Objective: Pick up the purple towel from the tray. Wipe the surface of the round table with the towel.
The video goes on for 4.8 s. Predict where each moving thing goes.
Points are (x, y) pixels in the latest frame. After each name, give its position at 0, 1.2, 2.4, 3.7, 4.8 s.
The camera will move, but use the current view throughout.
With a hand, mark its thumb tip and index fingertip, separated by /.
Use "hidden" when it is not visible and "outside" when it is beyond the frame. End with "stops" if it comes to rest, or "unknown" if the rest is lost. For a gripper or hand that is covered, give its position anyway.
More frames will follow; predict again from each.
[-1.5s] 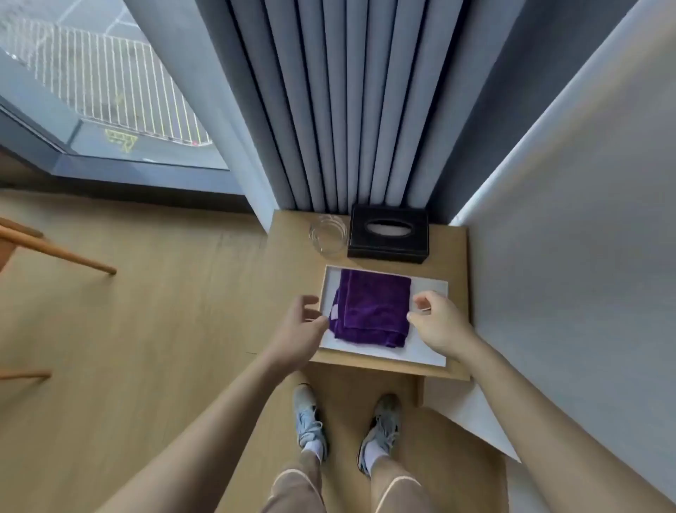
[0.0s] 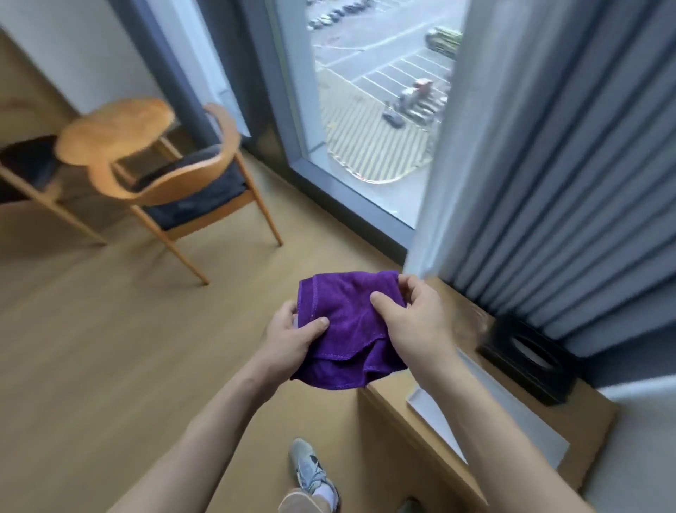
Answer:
purple towel: (350, 328) outside outside (21, 84) (140, 131)
left hand: (326, 322)/(319, 310) outside outside (2, 74)/(9, 72) (138, 116)/(149, 112)
right hand: (375, 296)/(376, 290) outside outside (25, 76)/(27, 78) (141, 126)/(152, 121)

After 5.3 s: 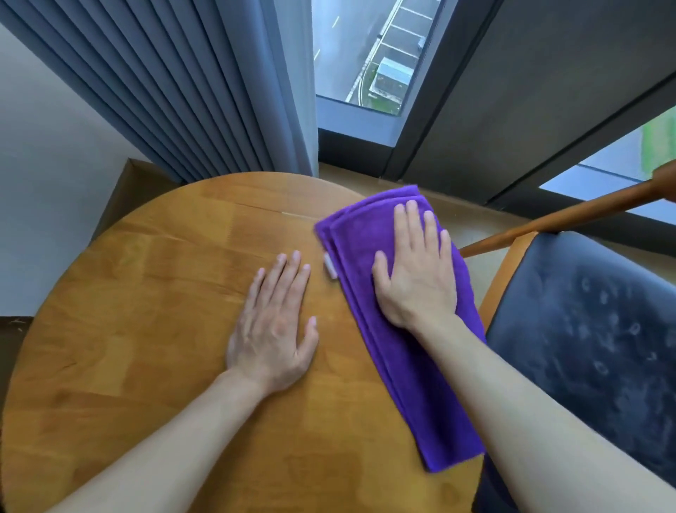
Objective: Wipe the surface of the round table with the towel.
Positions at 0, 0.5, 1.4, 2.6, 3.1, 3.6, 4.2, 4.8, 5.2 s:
purple towel: (404, 323) (392, 379) (371, 298) (334, 325) (320, 310) (304, 286) (238, 304) (221, 291) (263, 282)
left hand: (313, 317)/(305, 266) (302, 318)/(304, 266) (292, 313)/(273, 266) (197, 276)/(186, 235) (198, 285)/(185, 238) (202, 279)/(185, 234) (131, 351)/(101, 305) stops
right hand: (382, 256)/(404, 212) (351, 380)/(359, 315) (322, 234)/(337, 191) (284, 312)/(260, 274) (255, 284)/(238, 246) (242, 238)/(250, 192) (164, 288)/(145, 238) (148, 279)/(143, 227) (201, 237)/(216, 190)

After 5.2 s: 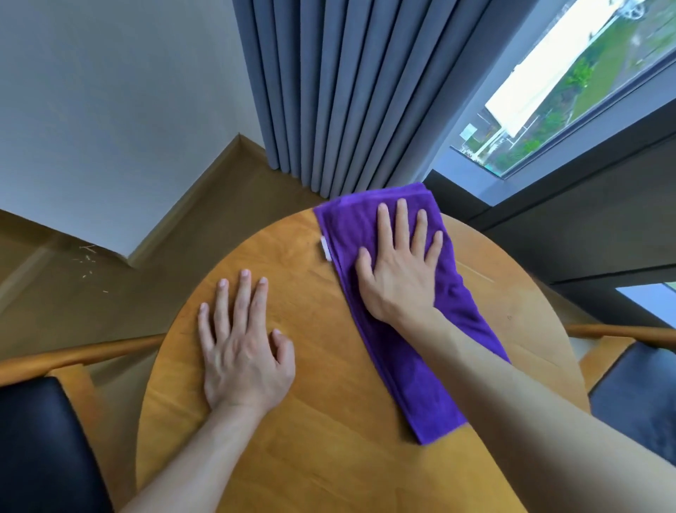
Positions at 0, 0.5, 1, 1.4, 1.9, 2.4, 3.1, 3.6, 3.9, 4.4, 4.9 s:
purple towel: (407, 309) (428, 330) (376, 330) (368, 299) (408, 335) (328, 338) (321, 350) (303, 320) (380, 315) (339, 354) (310, 348)
left hand: (275, 335)/(256, 279) (277, 334)/(260, 278) (275, 333)/(260, 289) (275, 334)/(258, 279) (250, 368)/(231, 314) (207, 385)/(173, 337) (207, 387)/(181, 345) (208, 386)/(182, 338) (208, 384)/(181, 334) stops
right hand: (364, 248)/(385, 209) (376, 280)/(377, 236) (330, 297)/(307, 264) (306, 251)/(308, 212) (345, 303)/(337, 262) (248, 319)/(245, 274) (235, 361)/(214, 321) (228, 304)/(229, 258) (315, 279)/(318, 231) (280, 373)/(254, 328) (238, 350)/(227, 303)

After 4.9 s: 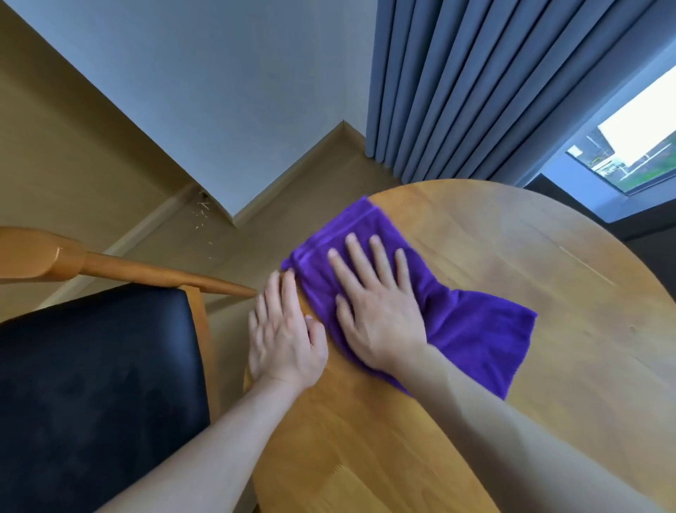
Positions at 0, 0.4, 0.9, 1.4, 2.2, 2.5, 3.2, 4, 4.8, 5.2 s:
purple towel: (407, 309) (444, 285) (426, 348) (383, 379) (386, 374) (394, 321) (388, 321) (371, 353) (365, 424) outside
left hand: (310, 319)/(289, 273) (309, 319)/(290, 272) (285, 377)/(253, 333) (277, 402)/(253, 367) (273, 399)/(248, 363) (272, 393)/(243, 357) (264, 397)/(244, 357) (263, 400)/(245, 360) (225, 405)/(251, 364) outside/(294, 407)
right hand: (341, 295)/(337, 252) (389, 248)/(386, 208) (373, 340)/(343, 304) (321, 398)/(291, 360) (316, 402)/(287, 360) (321, 322)/(298, 280) (319, 317)/(305, 271) (312, 354)/(300, 309) (295, 431)/(282, 380) outside/(339, 462)

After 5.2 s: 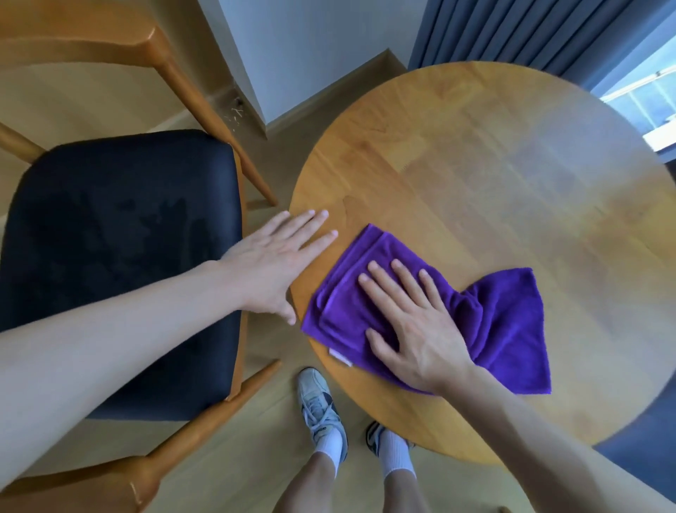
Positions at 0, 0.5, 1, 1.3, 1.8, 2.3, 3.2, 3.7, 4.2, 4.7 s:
purple towel: (431, 319) (416, 353) (413, 342) (456, 391) (452, 391) (478, 376) (495, 391) (505, 390) (550, 401) (594, 377)
left hand: (300, 319)/(335, 224) (312, 327)/(340, 224) (307, 331)/(337, 230) (307, 333)/(343, 229) (360, 381)/(385, 262) (354, 385)/(379, 257) (357, 394)/(385, 260) (454, 417)/(519, 302) (449, 395)/(507, 281) (450, 389)/(510, 276)
right hand: (370, 328)/(367, 273) (342, 363)/(338, 311) (334, 319)/(353, 272) (379, 415)/(368, 358) (376, 389)/(381, 337) (433, 351)/(474, 315) (464, 396)/(487, 346) (472, 378)/(503, 336) (537, 369)/(590, 355) (610, 323)/(662, 319)

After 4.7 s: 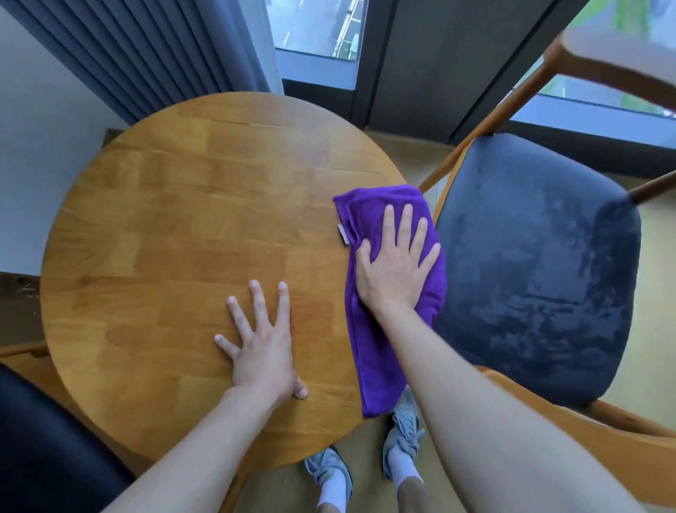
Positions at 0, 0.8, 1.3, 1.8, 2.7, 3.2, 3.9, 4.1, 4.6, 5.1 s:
purple towel: (391, 286) (386, 262) (373, 214) (368, 212) (352, 177) (355, 193) (359, 188) (359, 184) (361, 196) (357, 190)
left hand: (312, 390)/(276, 279) (307, 335)/(279, 237) (315, 294)/(288, 189) (312, 294)/(288, 191) (310, 294)/(284, 196) stops
right hand: (368, 244)/(394, 212) (351, 210)/(374, 173) (360, 232)/(332, 192) (337, 220)/(332, 176) (330, 189)/(308, 152) (322, 200)/(314, 159) (322, 178)/(317, 144) (317, 169)/(316, 134) (321, 183)/(311, 150) (312, 168)/(309, 133)

